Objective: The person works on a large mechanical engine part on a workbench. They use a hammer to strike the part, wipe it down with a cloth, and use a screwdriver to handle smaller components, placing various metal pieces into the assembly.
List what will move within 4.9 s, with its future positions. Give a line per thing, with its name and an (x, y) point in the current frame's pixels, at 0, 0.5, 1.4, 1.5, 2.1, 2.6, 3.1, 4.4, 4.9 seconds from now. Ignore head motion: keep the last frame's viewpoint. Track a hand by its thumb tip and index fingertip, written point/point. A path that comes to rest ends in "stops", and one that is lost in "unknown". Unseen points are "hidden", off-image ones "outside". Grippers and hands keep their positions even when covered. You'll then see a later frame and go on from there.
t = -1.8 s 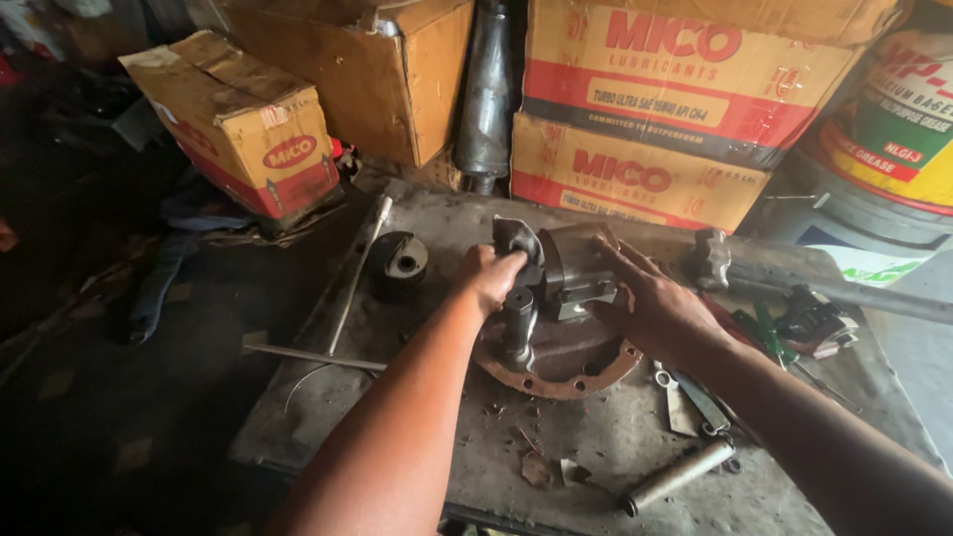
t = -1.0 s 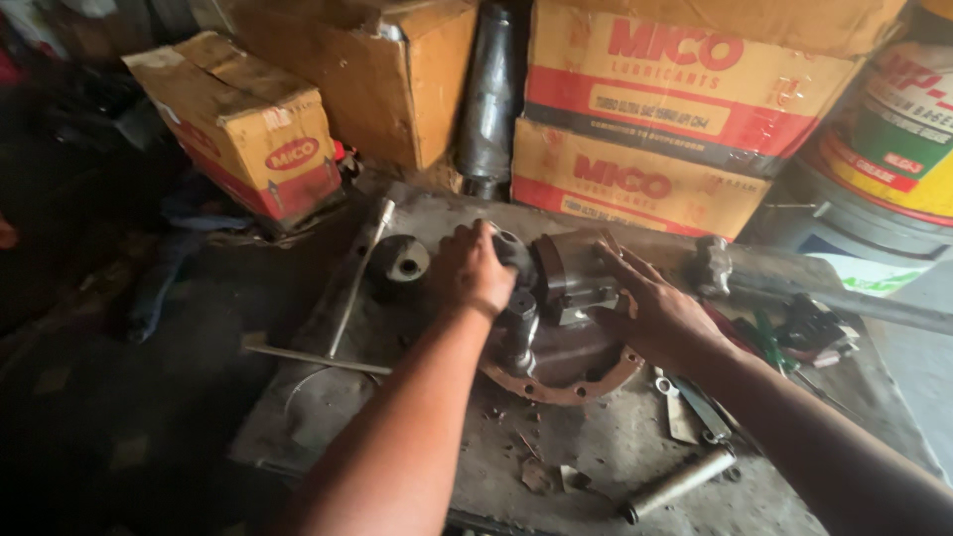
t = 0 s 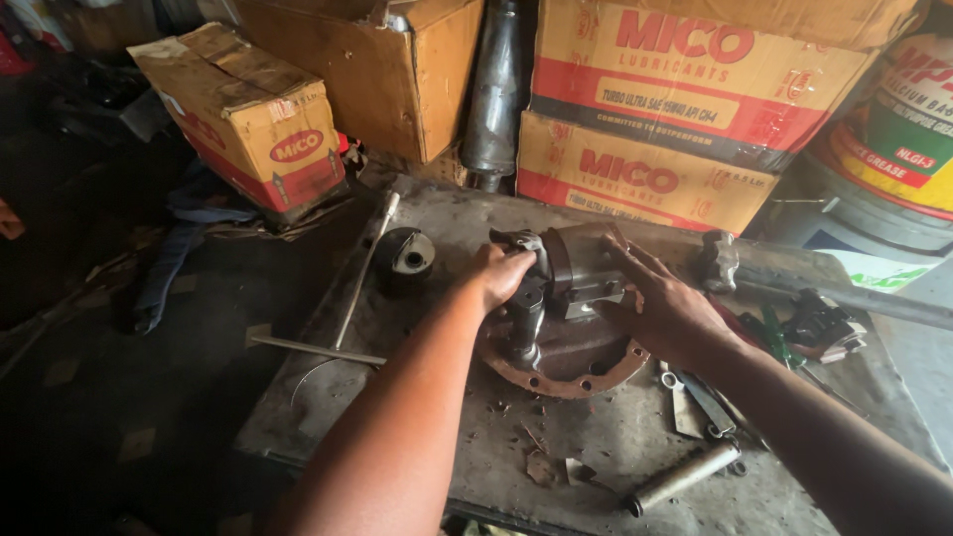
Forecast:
left hand: (533, 252)/(524, 262) (537, 265)/(521, 255) (532, 258)/(527, 264) (534, 257)/(521, 261) (536, 263)/(519, 256) (538, 257)/(543, 246) (535, 254)/(526, 248) (519, 245)/(516, 252) (528, 239)/(514, 250)
right hand: (598, 310)/(607, 234) (598, 310)/(605, 231) (596, 311)/(608, 231) (596, 312)/(607, 235) (586, 300)/(607, 224) (565, 300)/(568, 229) (558, 303)/(579, 218) (563, 300)/(574, 225) (566, 296)/(578, 224)

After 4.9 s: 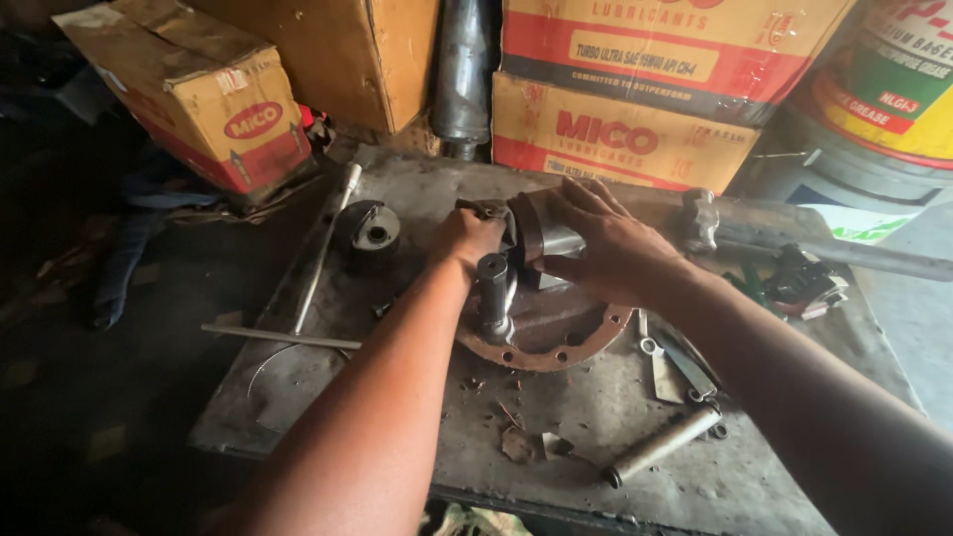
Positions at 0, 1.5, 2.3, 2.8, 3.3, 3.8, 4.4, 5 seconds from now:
dark grey cloth rag: (488, 214) (509, 205) (497, 214) (492, 214) (489, 213) (479, 213) (485, 217) (476, 206)
left hand: (501, 207)/(488, 219) (507, 205)/(490, 214) (508, 192)/(482, 195) (494, 217)/(484, 224) (499, 221)/(492, 218) (504, 219)/(494, 234) (502, 223)/(485, 238) (504, 233)/(499, 218)
right hand: (541, 265)/(551, 187) (564, 236)/(565, 197) (615, 188)/(603, 170) (563, 214)/(556, 180) (540, 260)/(528, 200) (538, 264)/(523, 200) (545, 268)/(531, 200) (567, 254)/(543, 199)

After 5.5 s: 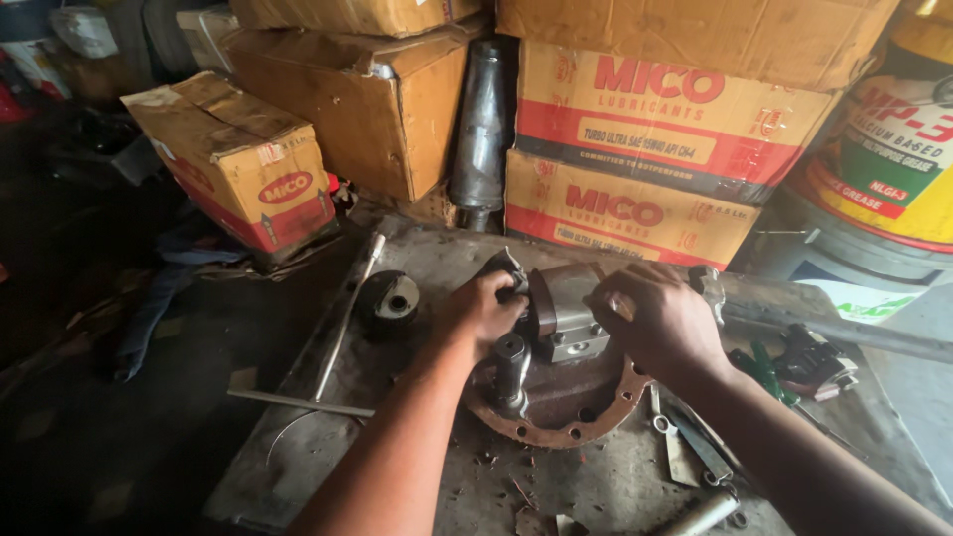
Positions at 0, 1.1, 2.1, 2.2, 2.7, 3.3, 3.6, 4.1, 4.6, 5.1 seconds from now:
dark grey cloth rag: (505, 272) (522, 280) (569, 333) (583, 331) (595, 340) (586, 334) (564, 328) (567, 333) (568, 346) (562, 374)
left hand: (527, 300)/(515, 283) (535, 282)/(514, 279) (564, 293)/(542, 316) (563, 293)/(552, 317) (556, 311)/(553, 324) (550, 316)/(543, 341) (537, 319)/(510, 327) (547, 316)/(528, 335) (548, 322)/(535, 338) (542, 323)/(532, 333)
right hand: (595, 312)/(594, 299) (579, 320)/(587, 315) (574, 356)/(561, 331) (596, 351)/(575, 329) (601, 348)/(608, 327) (597, 329)/(600, 306) (561, 351)/(558, 329) (580, 340)/(572, 316) (578, 361)/(571, 337) (598, 369)/(582, 358)

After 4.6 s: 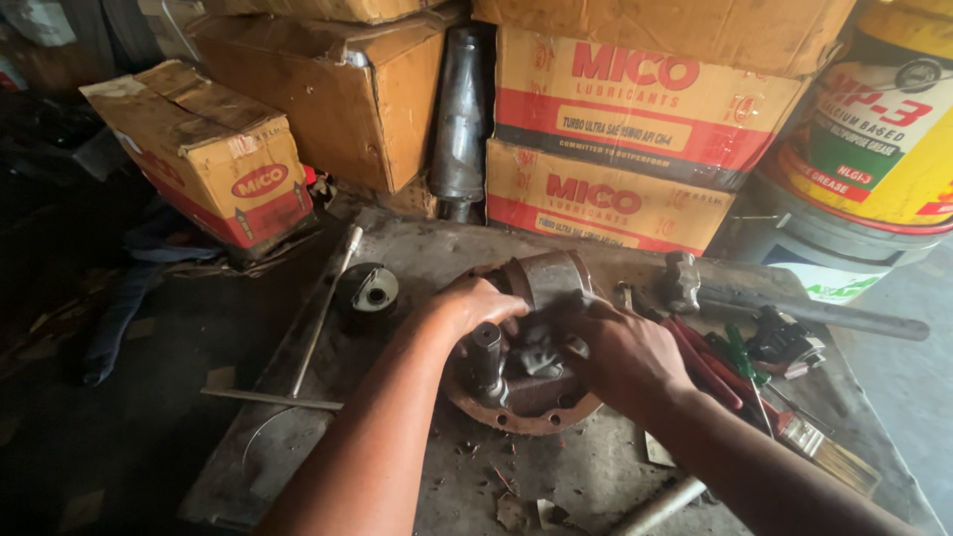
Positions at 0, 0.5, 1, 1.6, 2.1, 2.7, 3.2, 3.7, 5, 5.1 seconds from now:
dark grey cloth rag: (545, 335) (540, 362) (601, 323) (533, 255) (544, 264) (532, 278) (615, 353) (559, 266) (554, 256) (563, 259)
left hand: (526, 312)/(514, 328) (520, 313)/(511, 323) (528, 307)/(502, 323) (520, 239)/(509, 261) (522, 246)/(501, 250) (520, 245)/(500, 247) (524, 246)/(507, 250) (508, 237)/(496, 265) (507, 240)/(496, 244) (512, 242)/(494, 240)
right hand: (555, 349)/(547, 325) (575, 357)/(560, 347) (625, 314)/(616, 298) (514, 289)/(524, 241) (527, 286)/(542, 250) (528, 263)/(533, 248) (602, 369)/(599, 355) (516, 326)/(523, 264) (487, 320)/(477, 280) (489, 313)/(482, 268)

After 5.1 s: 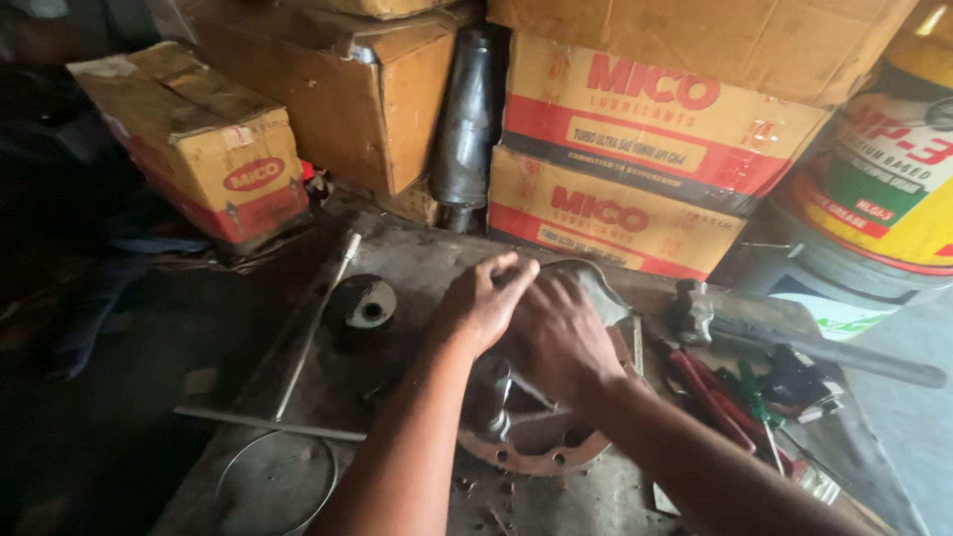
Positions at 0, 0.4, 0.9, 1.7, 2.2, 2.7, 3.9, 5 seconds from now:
dark grey cloth rag: (587, 290) (552, 355) (586, 336) (556, 458) (569, 474) (552, 498) outside outside
left hand: (531, 267)/(510, 261) (526, 262)/(503, 255) (532, 275)/(507, 264) (543, 274)/(513, 269) (545, 281)/(514, 270) (554, 277)/(524, 267) (557, 288)/(528, 277) (557, 290)/(527, 277)
right hand: (504, 343)/(499, 293) (520, 298)/(544, 299) (582, 406)/(555, 347) (528, 533)/(534, 453) (583, 472)/(555, 458) (560, 466)/(545, 446) (662, 472)/(680, 455) (589, 500)/(579, 477)

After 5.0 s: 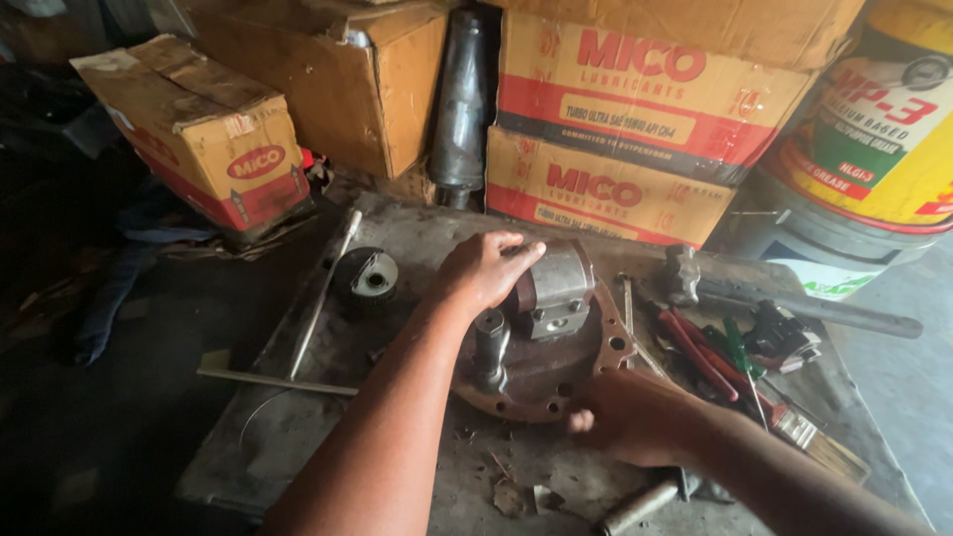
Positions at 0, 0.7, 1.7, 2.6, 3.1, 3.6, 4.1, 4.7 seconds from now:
left hand: (541, 250)/(514, 241) (538, 249)/(512, 241) (536, 249)/(510, 241) (537, 254)/(510, 245) (537, 253)/(510, 246) (625, 228)/(601, 231) (594, 372)/(592, 374) (605, 368)/(596, 361)
right hand: (574, 434)/(565, 417) (556, 429)/(537, 402) (541, 436)/(527, 392) (612, 372)/(607, 368) (611, 372)/(608, 372) (696, 340)/(732, 352) (701, 340)/(750, 321) (702, 340)/(724, 352)

